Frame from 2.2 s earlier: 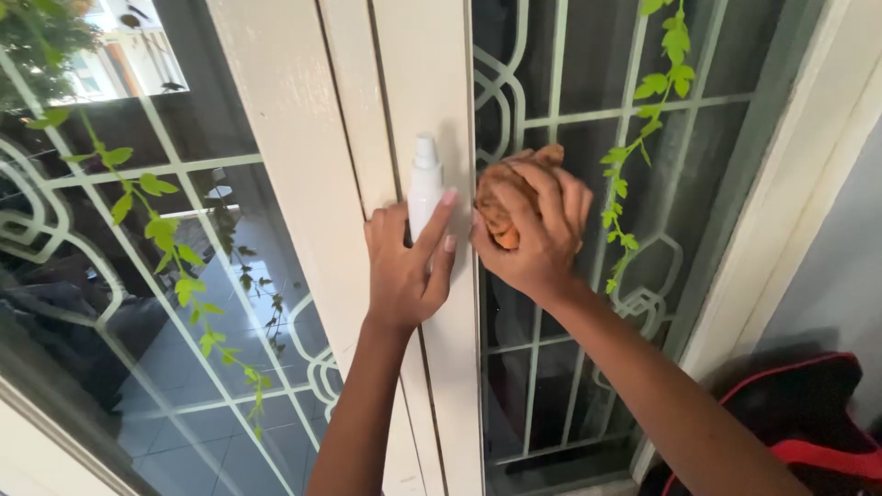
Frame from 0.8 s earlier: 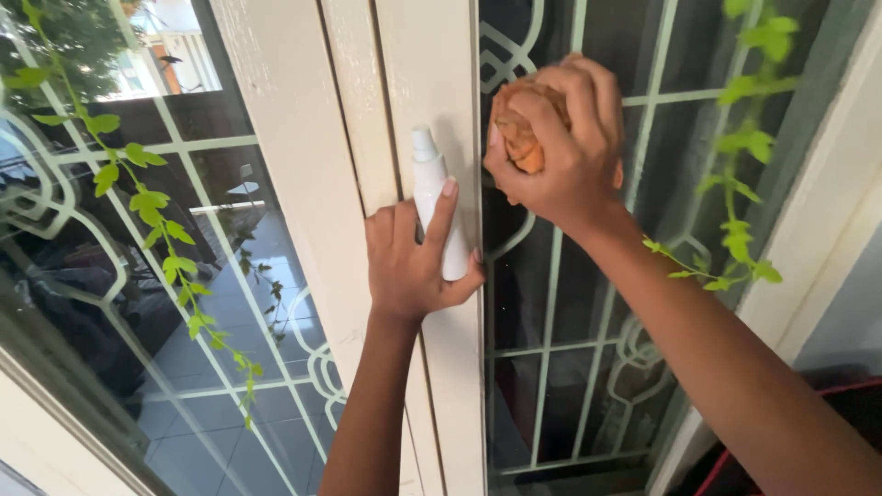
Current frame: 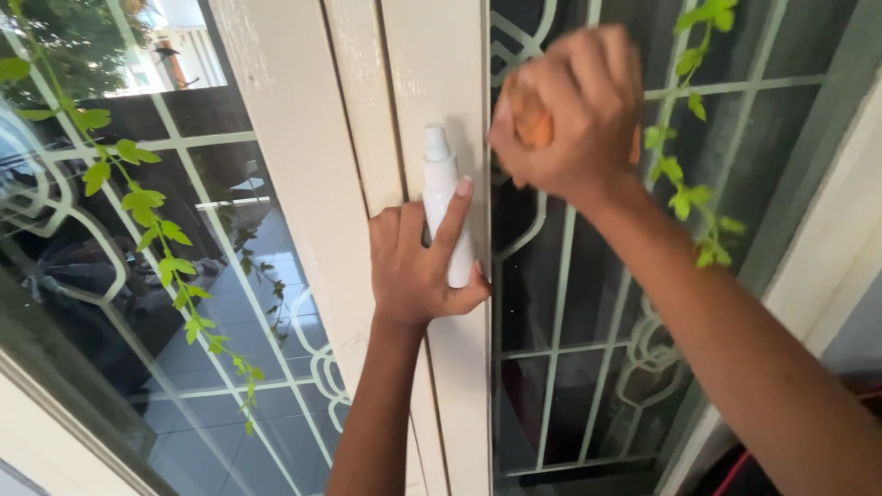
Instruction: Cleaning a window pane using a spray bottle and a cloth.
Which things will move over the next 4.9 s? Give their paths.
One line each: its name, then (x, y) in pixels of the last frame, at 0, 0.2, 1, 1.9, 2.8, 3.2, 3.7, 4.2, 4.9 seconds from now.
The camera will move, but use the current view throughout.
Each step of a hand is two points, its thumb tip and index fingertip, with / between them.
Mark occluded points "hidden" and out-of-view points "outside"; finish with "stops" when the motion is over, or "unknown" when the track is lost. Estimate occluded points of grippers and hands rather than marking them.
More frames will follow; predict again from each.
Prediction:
orange cloth: (544, 117) (536, 142) (536, 163) (533, 252) (534, 264) (536, 220) (526, 219) (568, 164) (568, 202)
left hand: (484, 260)/(463, 184) (482, 258)/(461, 183) (482, 262)/(461, 185) (484, 259)/(463, 186) (485, 260)/(465, 183) (485, 257)/(463, 182) (480, 261)/(460, 189) (472, 259)/(455, 186) (466, 252)/(454, 180)
right hand: (512, 108)/(533, 89) (502, 135)/(519, 111) (492, 147)/(505, 135) (489, 246)/(505, 237) (475, 260)/(508, 250) (493, 214)/(517, 212) (497, 208)/(510, 204) (544, 135)/(561, 134) (549, 178)/(561, 181)

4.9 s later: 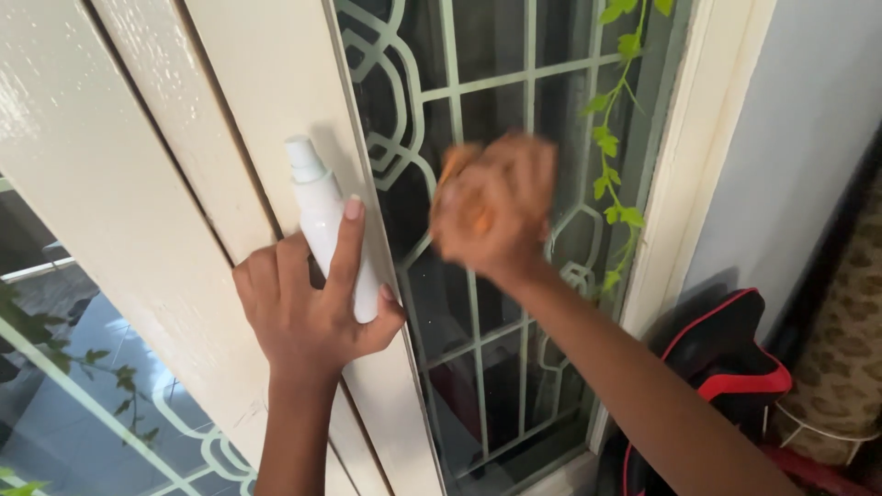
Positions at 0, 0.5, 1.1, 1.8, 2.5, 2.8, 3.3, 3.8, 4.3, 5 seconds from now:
white spray bottle: (332, 229) (359, 230) (384, 211) (377, 214) (382, 215) (383, 216) (375, 215) stops
orange cloth: (480, 200) (469, 188) (499, 157) (481, 206) (494, 209) (493, 199) (516, 155) (478, 186) (477, 286) (479, 241)
left hand: (387, 279)/(353, 203) (425, 284)/(376, 209) (443, 269)/(399, 192) (418, 268)/(399, 195) (411, 264)/(405, 195) (413, 264)/(404, 190) (410, 272)/(399, 198) (419, 269)/(398, 194) (419, 273)/(392, 196) (418, 272)/(387, 195)
right hand: (455, 179)/(468, 180) (444, 170)/(463, 157) (481, 135)/(501, 134) (448, 226)/(463, 203) (467, 209)/(476, 191) (467, 177)/(475, 170) (476, 136)/(498, 115) (442, 195)/(464, 180) (413, 330)/(426, 319) (413, 273)/(429, 258)

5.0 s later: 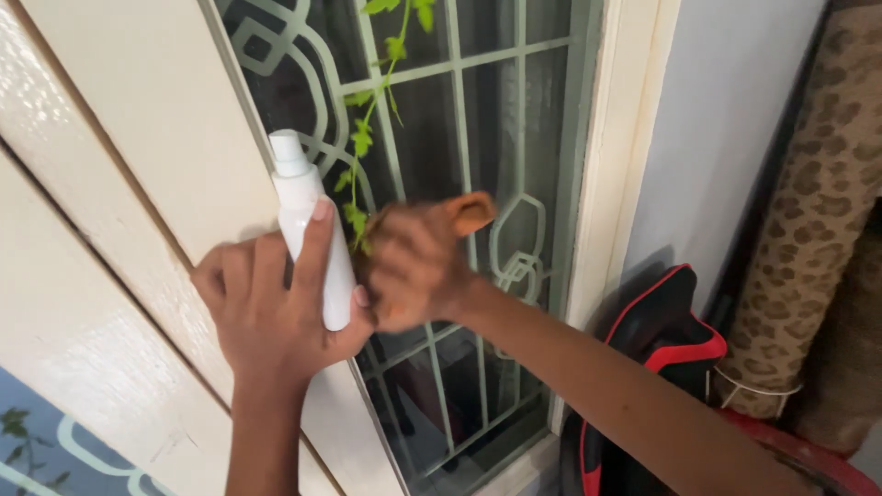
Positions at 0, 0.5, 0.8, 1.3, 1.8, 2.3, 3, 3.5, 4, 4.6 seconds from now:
white spray bottle: (313, 231) (314, 227) (315, 234) (336, 238) (431, 234) (448, 231) (446, 223) stops
orange cloth: (425, 244) (457, 192) (446, 251) (489, 188) (528, 132) (538, 209) (575, 216) (583, 116) (568, 190) (535, 260)
left hand: (362, 282)/(321, 204) (363, 281)/(325, 205) (364, 284)/(329, 210) (380, 287)/(352, 219) (468, 272)/(439, 215) (483, 268)/(461, 216) (480, 257)/(460, 204) (478, 256)/(453, 208) (477, 251)/(461, 196) (489, 260)/(460, 199)
right hand: (359, 283)/(374, 266) (427, 177)/(453, 166) (409, 295)/(420, 273) (450, 199)/(470, 179) (493, 150)/(509, 117) (505, 215)/(526, 197) (546, 220)/(562, 204) (546, 110)/(572, 90) (527, 210)/(541, 191) (511, 279)/(513, 267)

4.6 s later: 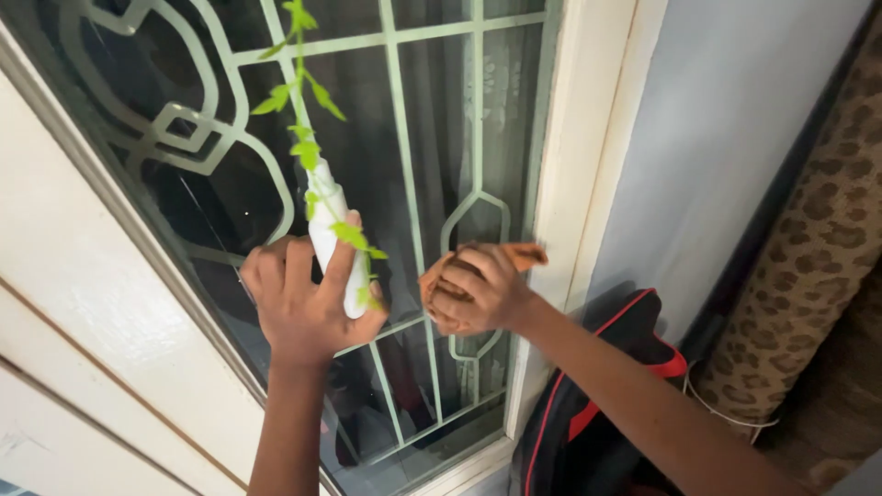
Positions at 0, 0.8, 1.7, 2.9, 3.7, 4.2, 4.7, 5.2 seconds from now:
white spray bottle: (336, 238) (344, 237) (349, 239) (360, 240) (186, 366) (183, 369) (160, 369) (154, 370)
orange cloth: (463, 282) (451, 275) (453, 261) (502, 228) (306, 337) (203, 223) (277, 349) (195, 264)
left hand: (390, 289)/(357, 218) (396, 283)/(360, 222) (389, 277)/(366, 224) (396, 276)/(374, 220) (251, 395)/(195, 343) (229, 395)/(198, 354) (208, 400)/(172, 354) (201, 400)/(165, 357)
right hand: (435, 300)/(435, 289) (423, 309)/(423, 288) (421, 301)/(412, 286) (475, 230)/(495, 206) (255, 374)/(269, 350) (143, 237)/(154, 201) (220, 381)/(238, 353) (141, 261)/(152, 257)

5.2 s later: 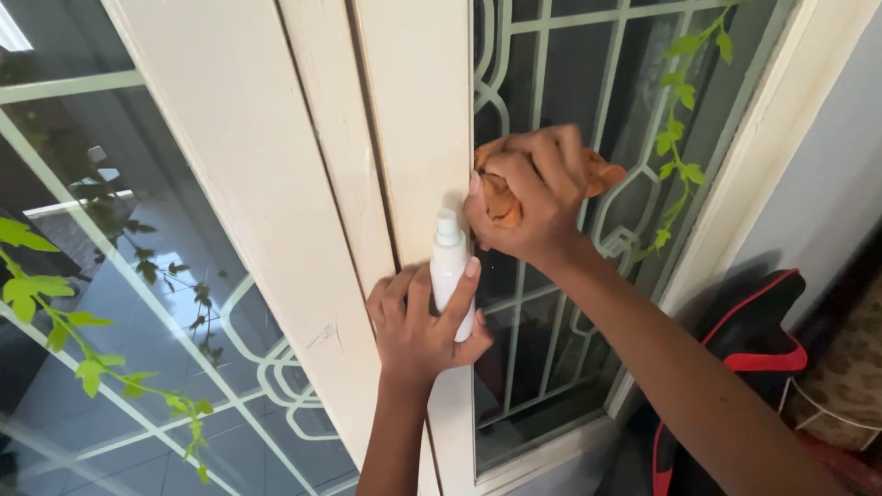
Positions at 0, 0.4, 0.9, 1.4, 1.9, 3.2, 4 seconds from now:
white spray bottle: (452, 274) (452, 274) (455, 272) (453, 275) (454, 268) (525, 368) (622, 314)
orange cloth: (524, 182) (520, 318) (536, 128) (519, 314) (538, 100) (575, 406) (609, 415)
left hand: (478, 306)/(475, 261) (479, 306)/(474, 259) (478, 305)/(475, 260) (482, 310)/(474, 261) (484, 304)/(481, 258) (604, 451)/(567, 374) (605, 433)/(592, 392)
right hand: (475, 177)/(489, 174) (475, 335)/(485, 317) (486, 109)/(505, 108) (483, 318)/(492, 309) (484, 85)/(509, 83) (627, 359)/(562, 336) (655, 281)/(616, 286)

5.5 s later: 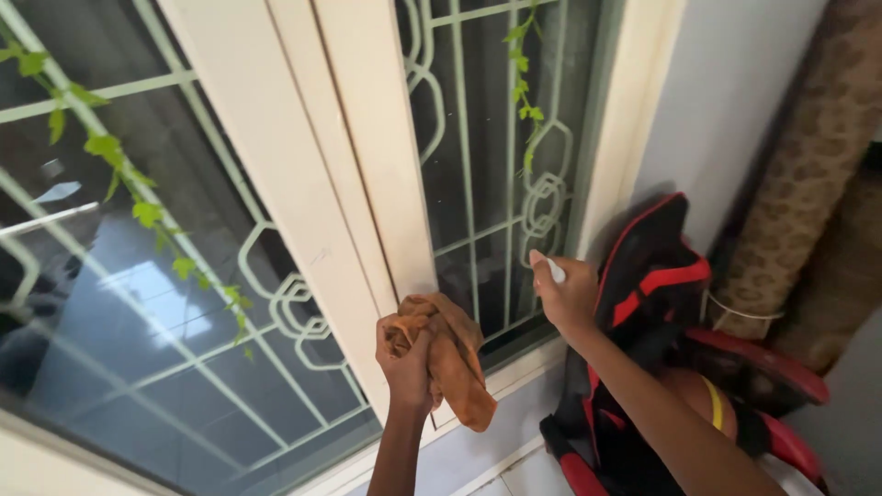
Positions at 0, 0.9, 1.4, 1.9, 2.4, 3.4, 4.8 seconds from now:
white spray bottle: (554, 271) (533, 257) (511, 262) (600, 253) (571, 266) (533, 301) (437, 224)
orange cloth: (444, 353) (463, 316) (457, 328) (508, 316) (494, 327) (457, 357) (535, 181)
left hand: (427, 329)/(410, 320) (452, 298)/(434, 289) (447, 310)/(428, 300) (500, 296)/(484, 284) (484, 307)/(467, 295) (451, 337)/(432, 317) (453, 232)/(421, 226)
right hand: (531, 255)/(539, 283) (513, 245)/(523, 265) (490, 256)/(506, 268) (577, 242)/(597, 254) (549, 261)/(572, 263) (536, 274)/(527, 307) (518, 178)/(529, 143)

